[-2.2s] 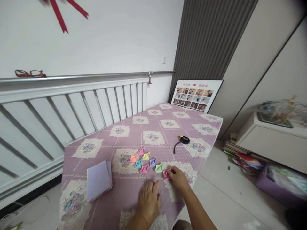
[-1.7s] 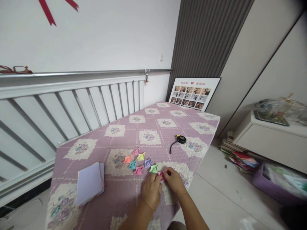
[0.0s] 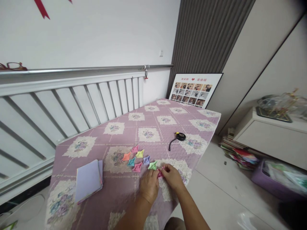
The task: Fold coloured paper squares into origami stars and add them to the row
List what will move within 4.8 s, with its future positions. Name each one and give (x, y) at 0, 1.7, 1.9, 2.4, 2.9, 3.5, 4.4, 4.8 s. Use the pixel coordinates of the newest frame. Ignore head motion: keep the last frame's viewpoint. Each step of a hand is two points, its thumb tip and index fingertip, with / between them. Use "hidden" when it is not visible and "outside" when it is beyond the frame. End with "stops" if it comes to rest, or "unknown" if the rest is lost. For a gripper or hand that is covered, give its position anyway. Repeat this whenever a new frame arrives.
lavender paper sheet: (88, 180) (88, 180) (88, 180) (89, 174) (87, 174) (89, 171) (85, 171) (86, 203)
left hand: (156, 177)/(159, 173) (80, 229)/(85, 220) (82, 202)/(88, 194) (89, 190)/(93, 184) (86, 186)/(91, 186) (88, 182)/(87, 187) (79, 179)/(81, 179) (83, 224)/(88, 223)
right hand: (161, 168)/(162, 170) (147, 187)/(148, 184) (122, 198)/(123, 196) (117, 202)/(116, 203) (117, 202)/(116, 205) (116, 202)/(116, 204) (115, 204)/(115, 205) (114, 206)/(115, 192)

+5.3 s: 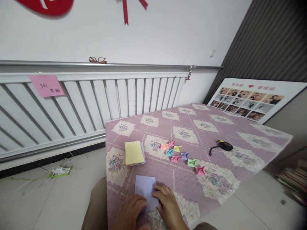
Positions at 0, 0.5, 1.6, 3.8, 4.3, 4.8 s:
stack of coloured paper squares: (134, 153) (134, 153) (134, 153) (138, 153) (122, 163) (121, 163)
left hand: (145, 224)/(147, 206) (134, 198)/(137, 200) (135, 192)/(135, 196) (132, 148)/(130, 146) (119, 157)/(117, 155) (136, 186)/(141, 185)
right hand: (160, 201)/(152, 197) (158, 198)/(155, 195) (157, 193)/(159, 200) unknown

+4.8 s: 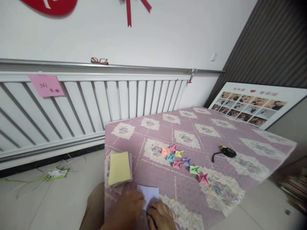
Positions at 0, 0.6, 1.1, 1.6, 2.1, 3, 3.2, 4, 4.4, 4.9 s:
left hand: (136, 194)/(140, 193) (132, 213)/(139, 207) (132, 211)/(139, 200) (137, 211)/(141, 201) (138, 207)/(138, 205) (133, 207)/(136, 210) (134, 206)/(135, 209) (134, 203)/(135, 206) (134, 207)/(137, 206) (141, 209)/(140, 209)
right hand: (152, 215)/(146, 212) (161, 220)/(157, 212) (149, 211)/(145, 204) (149, 209)/(145, 205) (148, 208)/(145, 203) (150, 211)/(148, 214) (150, 209)/(150, 215) (148, 212)/(142, 208) (150, 217)/(144, 212) (149, 211)/(147, 214)

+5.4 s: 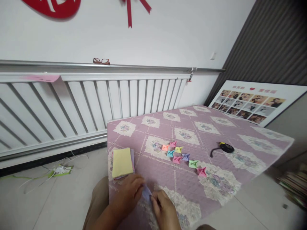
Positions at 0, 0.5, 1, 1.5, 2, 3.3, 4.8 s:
lavender paper sheet: (146, 192) (153, 196) (153, 194) (151, 193) (151, 192) (152, 194) (152, 198)
left hand: (140, 185)/(144, 184) (149, 216)/(153, 197) (147, 203)/(150, 205) (142, 202)/(144, 204) (143, 198)/(144, 201) (148, 206)/(150, 204) (144, 195)/(149, 186)
right hand: (152, 195)/(151, 201) (157, 193)/(160, 196) (159, 203)/(155, 205) (157, 205)/(156, 208) (156, 199)/(157, 206) (157, 187)/(157, 181) (160, 192)/(159, 194)

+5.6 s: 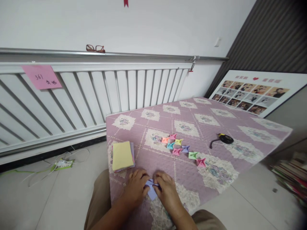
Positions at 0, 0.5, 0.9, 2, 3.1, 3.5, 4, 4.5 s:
left hand: (146, 186)/(150, 180) (146, 185)/(146, 188) (144, 188)/(145, 189) (145, 184)/(144, 185) (144, 187)/(147, 185) (145, 184)/(146, 185) (146, 198)/(145, 200) (141, 197)/(143, 199)
right hand: (158, 185)/(155, 184) (160, 187)/(160, 190) (162, 190)/(158, 189) (160, 187)/(158, 183) (160, 188)/(157, 189) (158, 184)/(156, 186) (159, 196)/(157, 200) (157, 199)/(155, 200)

